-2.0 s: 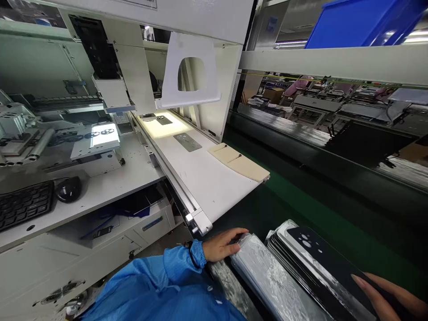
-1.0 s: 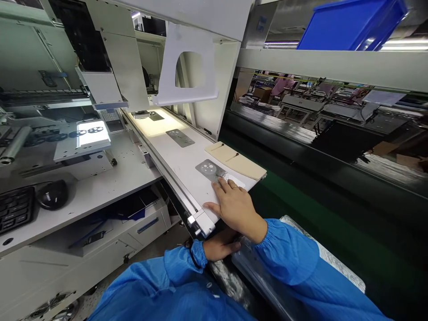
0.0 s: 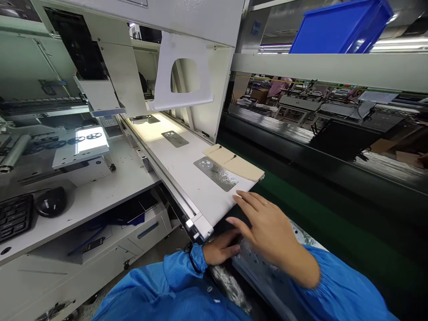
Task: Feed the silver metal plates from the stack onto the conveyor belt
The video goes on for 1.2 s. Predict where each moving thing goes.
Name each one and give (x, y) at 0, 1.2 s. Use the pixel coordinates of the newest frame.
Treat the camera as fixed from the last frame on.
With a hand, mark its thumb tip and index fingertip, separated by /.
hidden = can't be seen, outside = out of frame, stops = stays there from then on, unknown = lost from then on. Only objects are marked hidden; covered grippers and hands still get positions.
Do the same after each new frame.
right hand: (229, 214)/(234, 196) (304, 259)/(300, 243)

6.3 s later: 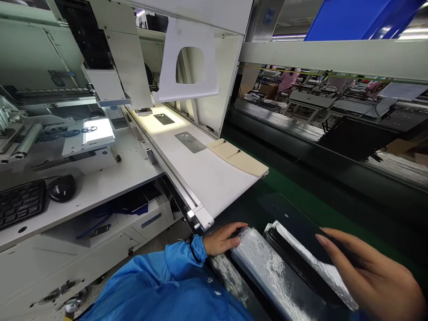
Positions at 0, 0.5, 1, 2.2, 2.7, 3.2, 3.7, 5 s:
silver metal plate: (304, 232) (232, 181) (230, 179) (225, 170) (228, 167) stops
left hand: (241, 241)/(248, 225) (239, 240)/(249, 226) (241, 241)/(252, 228) (241, 241)/(251, 224) (241, 242)/(248, 225) (242, 244)/(249, 226) (246, 265)/(248, 227) (246, 265)/(249, 227)
right hand: (322, 241)/(317, 232) (242, 197)/(230, 183) (209, 207)/(218, 183) (203, 190)/(215, 171) (263, 236)/(255, 219) (257, 292)/(268, 263) (264, 284)/(266, 259) (314, 262)/(311, 246)

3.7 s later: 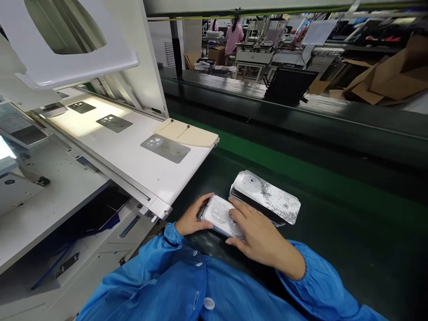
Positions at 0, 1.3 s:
right hand: (230, 235)/(228, 215) (264, 200)/(261, 189)

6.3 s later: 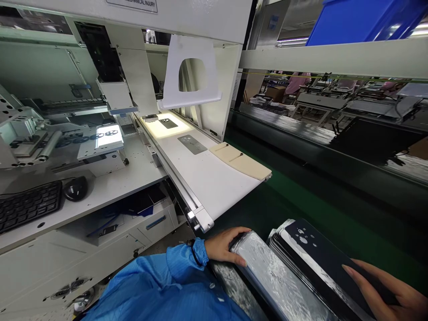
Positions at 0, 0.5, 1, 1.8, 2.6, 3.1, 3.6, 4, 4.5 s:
silver metal plate: hidden hidden hidden (211, 167) (210, 162) (209, 157) stops

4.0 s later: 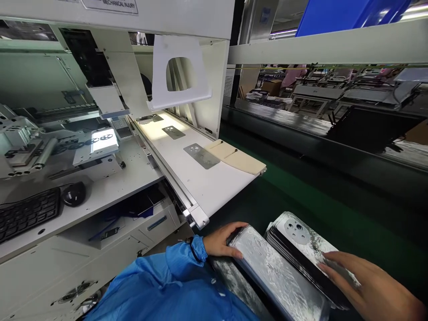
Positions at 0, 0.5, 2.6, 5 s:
silver metal plate: (314, 245) (314, 245) (314, 245) (290, 220)
right hand: (320, 264)/(320, 257) (330, 265)/(323, 256) (320, 259)/(318, 243) (295, 222)/(289, 214)

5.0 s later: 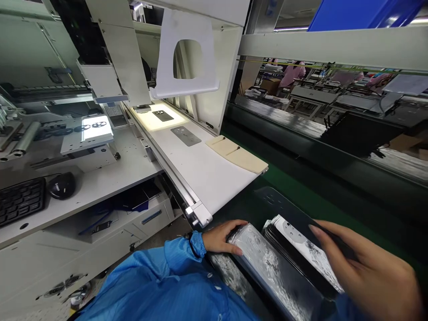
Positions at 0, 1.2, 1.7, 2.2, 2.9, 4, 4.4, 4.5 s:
silver metal plate: (304, 225) (216, 159) stops
silver metal plate: (308, 250) (308, 250) (308, 250) (308, 250) (308, 250) (323, 253) (326, 256) (328, 257)
right hand: (305, 226)/(298, 216) (199, 182)/(210, 167) (203, 185)/(213, 167) (300, 232)/(295, 227) (302, 253)/(303, 234) (305, 256)/(299, 241) (306, 258)/(301, 245) (309, 257)/(302, 245)

